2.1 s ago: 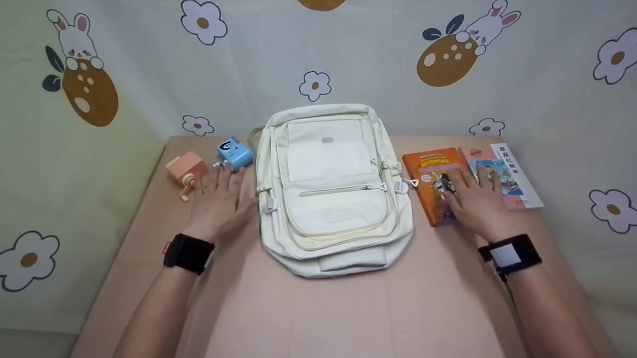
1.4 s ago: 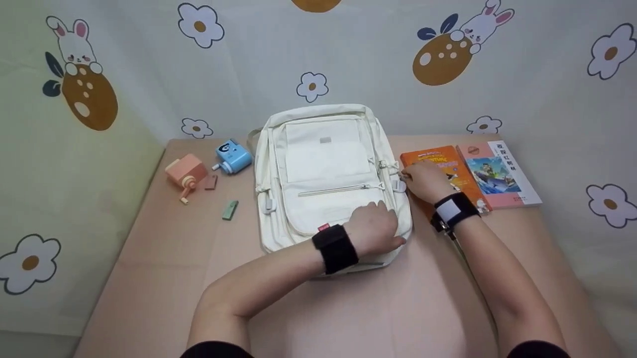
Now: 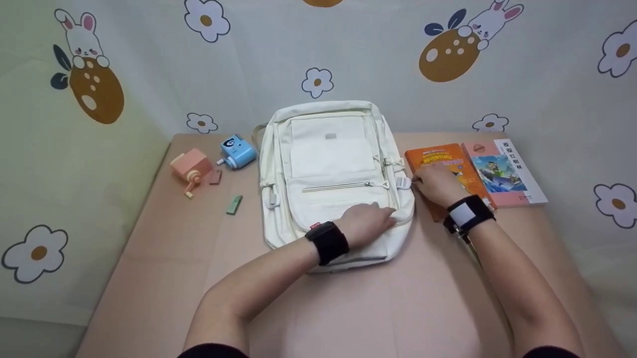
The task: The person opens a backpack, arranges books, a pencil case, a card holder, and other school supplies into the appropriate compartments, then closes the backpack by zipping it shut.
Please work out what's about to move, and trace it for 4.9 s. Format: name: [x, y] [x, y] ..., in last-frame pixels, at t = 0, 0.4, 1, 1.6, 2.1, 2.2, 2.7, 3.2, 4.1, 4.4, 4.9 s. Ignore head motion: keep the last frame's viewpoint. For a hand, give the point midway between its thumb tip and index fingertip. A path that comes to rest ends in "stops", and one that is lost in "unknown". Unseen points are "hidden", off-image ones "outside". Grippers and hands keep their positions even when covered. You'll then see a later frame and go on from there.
left hand: [392, 219] [393, 219] [393, 220] [384, 224] [383, 225] [384, 224] [384, 224] [369, 245] [344, 228] [344, 228] [345, 234]
right hand: [409, 185] [410, 191] [409, 189] [415, 202] [418, 215] [419, 216] [417, 224] [418, 226] [416, 234] [410, 238] [405, 239]

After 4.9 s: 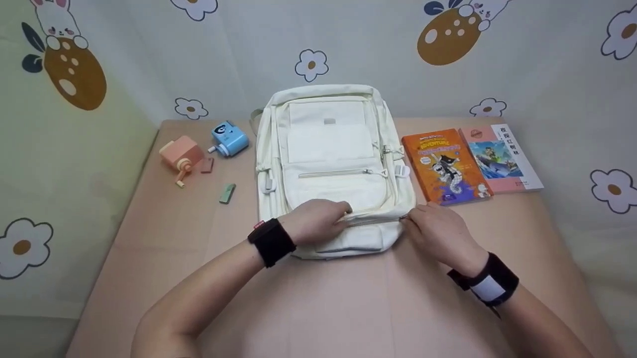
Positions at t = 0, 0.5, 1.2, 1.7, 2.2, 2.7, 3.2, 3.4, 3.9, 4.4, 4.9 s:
left hand: [341, 223] [313, 230] [313, 216] [312, 216] [313, 220] [293, 225] [288, 220] stops
right hand: [402, 226] [403, 225] [396, 229] [379, 232] [364, 234] [367, 234] [367, 235] [362, 235] [339, 234] [319, 234] [336, 224]

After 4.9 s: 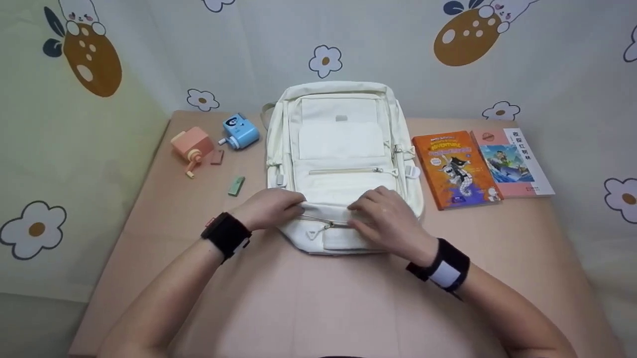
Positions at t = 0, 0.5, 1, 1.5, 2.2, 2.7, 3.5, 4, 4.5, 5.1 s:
left hand: [297, 215] [300, 213] [312, 218] [306, 227] [306, 226] [307, 231] [280, 231] [293, 232] [284, 232] [259, 226]
right hand: [345, 221] [358, 215] [354, 210] [353, 209] [354, 209] [353, 209] [354, 213] [335, 223] [329, 221] [329, 221]

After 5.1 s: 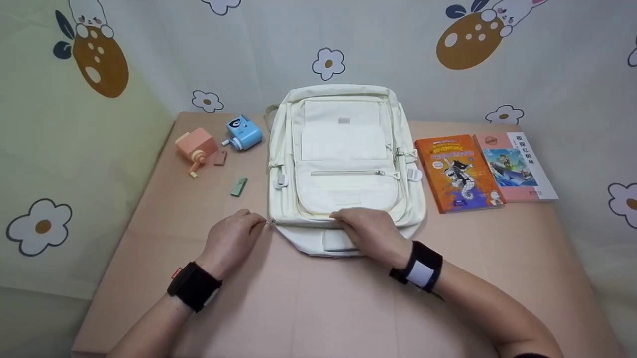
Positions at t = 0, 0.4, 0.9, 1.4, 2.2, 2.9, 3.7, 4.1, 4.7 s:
left hand: [260, 227] [265, 230] [263, 228] [258, 215] [259, 193] [260, 175] [291, 211] [296, 202] [293, 169]
right hand: [329, 223] [325, 226] [316, 230] [319, 230] [316, 231] [317, 230] [314, 227] [317, 220] [406, 187]

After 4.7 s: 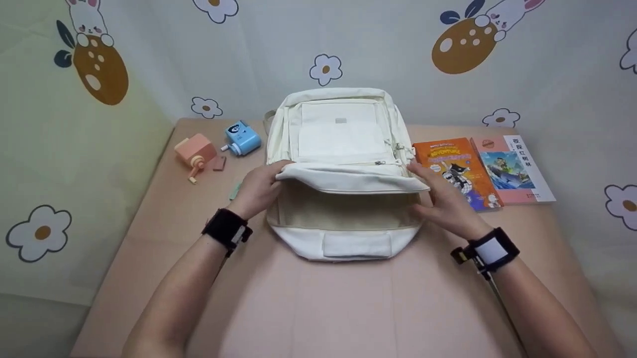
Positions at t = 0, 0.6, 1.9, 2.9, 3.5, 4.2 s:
left hand: [291, 173] [287, 158] [302, 153] stops
right hand: [404, 191] [399, 148] [396, 150] [460, 184] [453, 188] [452, 192]

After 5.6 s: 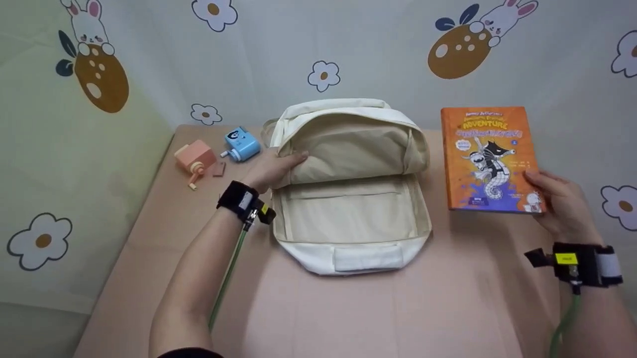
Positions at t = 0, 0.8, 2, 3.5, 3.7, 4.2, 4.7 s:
orange cartoon book: [490, 159] [380, 225] [350, 193] stops
pink and white book: [509, 170] [509, 170] [509, 170] [506, 170] [505, 170] [494, 171] [486, 172]
right hand: [516, 172] [401, 217] [365, 181] [513, 185] [514, 187] [499, 189] [494, 189]

